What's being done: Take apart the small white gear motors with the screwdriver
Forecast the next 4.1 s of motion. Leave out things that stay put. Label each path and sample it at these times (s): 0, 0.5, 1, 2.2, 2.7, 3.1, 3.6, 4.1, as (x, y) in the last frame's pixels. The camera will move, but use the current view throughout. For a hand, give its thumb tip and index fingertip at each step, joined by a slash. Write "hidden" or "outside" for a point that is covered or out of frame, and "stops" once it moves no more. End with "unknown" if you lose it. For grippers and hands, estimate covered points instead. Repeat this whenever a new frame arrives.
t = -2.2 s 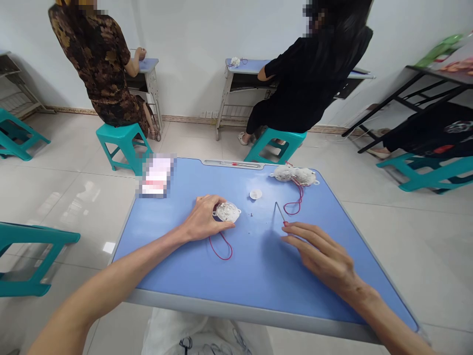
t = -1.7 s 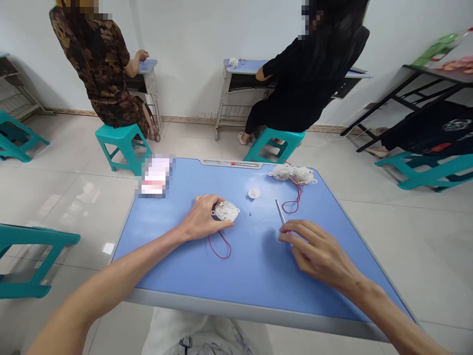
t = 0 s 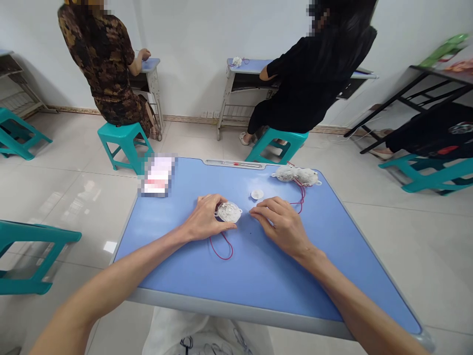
screwdriver with clear and red handle: hidden hidden (289, 228) (241, 192) (237, 190) (236, 190) (236, 190) (233, 192)
right hand: (255, 213)/(249, 215) (254, 211)/(246, 214) (298, 226)/(284, 230) (251, 183)/(245, 181) (243, 181)/(238, 180) (243, 182)/(238, 181) (243, 181)/(234, 179) (233, 189)/(231, 185)

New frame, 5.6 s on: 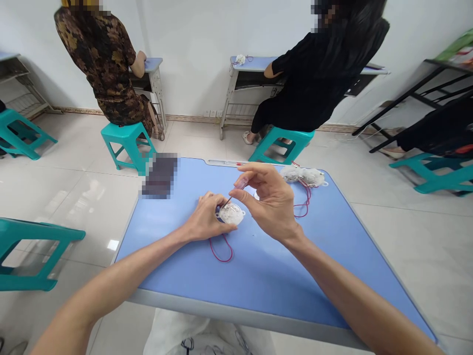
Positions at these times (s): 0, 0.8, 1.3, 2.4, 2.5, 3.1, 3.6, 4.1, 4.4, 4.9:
screwdriver with clear and red handle: (234, 191) (232, 193) (233, 192) (231, 193) (231, 193) (232, 191) (234, 191) (239, 189) (284, 192) (289, 229)
right hand: (231, 189)/(235, 173) (228, 191)/(228, 188) (239, 187)/(230, 176) (230, 190)/(226, 182) (234, 188)/(226, 180) (238, 185)/(228, 178) (242, 185)/(227, 174) (250, 184)/(240, 170) (291, 198)/(296, 188) (307, 247)/(292, 250)

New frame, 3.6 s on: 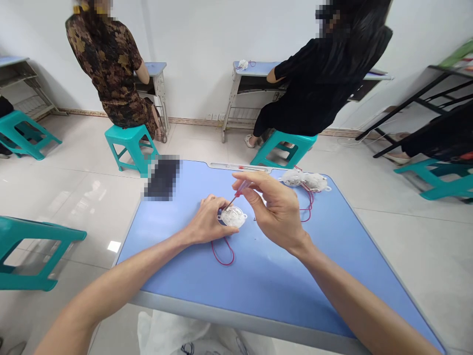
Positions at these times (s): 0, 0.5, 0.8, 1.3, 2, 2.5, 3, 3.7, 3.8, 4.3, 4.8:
screwdriver with clear and red handle: (238, 194) (243, 192) (288, 197) (293, 234) (301, 227) stops
right hand: (245, 188)/(231, 178) (254, 187)/(245, 174) (295, 202)/(300, 193) (311, 252)/(295, 256) (317, 247)/(304, 249) (278, 215)/(273, 217) (227, 210)/(226, 211) (233, 203)/(231, 208) (243, 200)/(240, 204) (262, 215)/(258, 218) (258, 219)/(254, 217)

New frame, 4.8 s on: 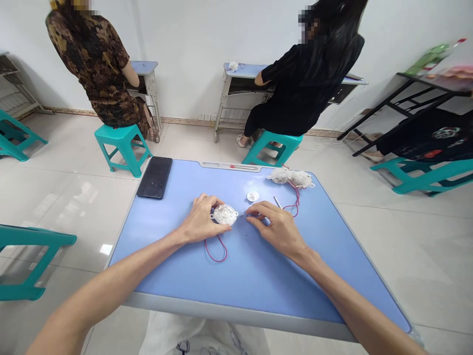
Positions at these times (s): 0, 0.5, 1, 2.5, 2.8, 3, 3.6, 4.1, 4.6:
tiny dark screws: (244, 216) (244, 216) (244, 216) (244, 216) (244, 216) (238, 214) (225, 189) (221, 182) (222, 182)
right hand: (248, 216)/(245, 214) (246, 215)/(237, 218) (246, 214)/(237, 218) (239, 181)/(231, 176) (251, 216)/(240, 215) (247, 215)/(236, 217) (229, 188)/(223, 192) (222, 180)/(216, 184) (234, 198)/(230, 191)

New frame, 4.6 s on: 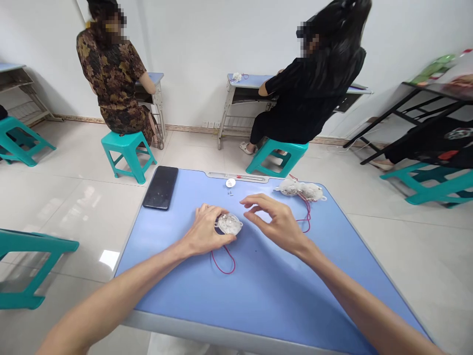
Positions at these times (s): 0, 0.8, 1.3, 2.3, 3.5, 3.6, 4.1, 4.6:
clear plastic motor cover: hidden (230, 224) (230, 225) (232, 225) (233, 223) (232, 222) (240, 213) (235, 194)
left hand: (234, 239)/(231, 218) (235, 245)/(232, 219) (231, 239)/(232, 221) (227, 232)/(231, 219) (222, 235)/(229, 218) (227, 239)/(229, 219) stops
right hand: (244, 212)/(239, 204) (233, 234)/(227, 217) (229, 238)/(225, 217) (230, 237)/(224, 215) (230, 235)/(230, 211) (230, 233)/(230, 211) (235, 222)/(233, 203) (230, 199)/(237, 186)

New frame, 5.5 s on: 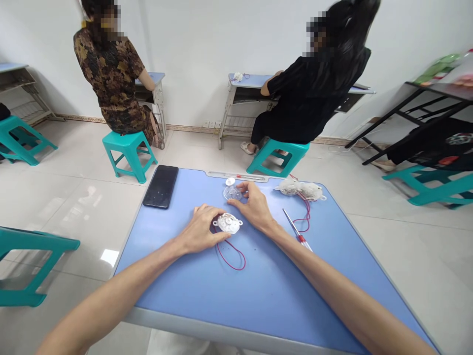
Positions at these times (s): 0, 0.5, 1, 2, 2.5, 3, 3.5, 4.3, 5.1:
right hand: (227, 198)/(237, 189) (227, 198)/(237, 189) (244, 224)/(243, 211) (239, 229)/(236, 219) (233, 223)/(233, 224) stops

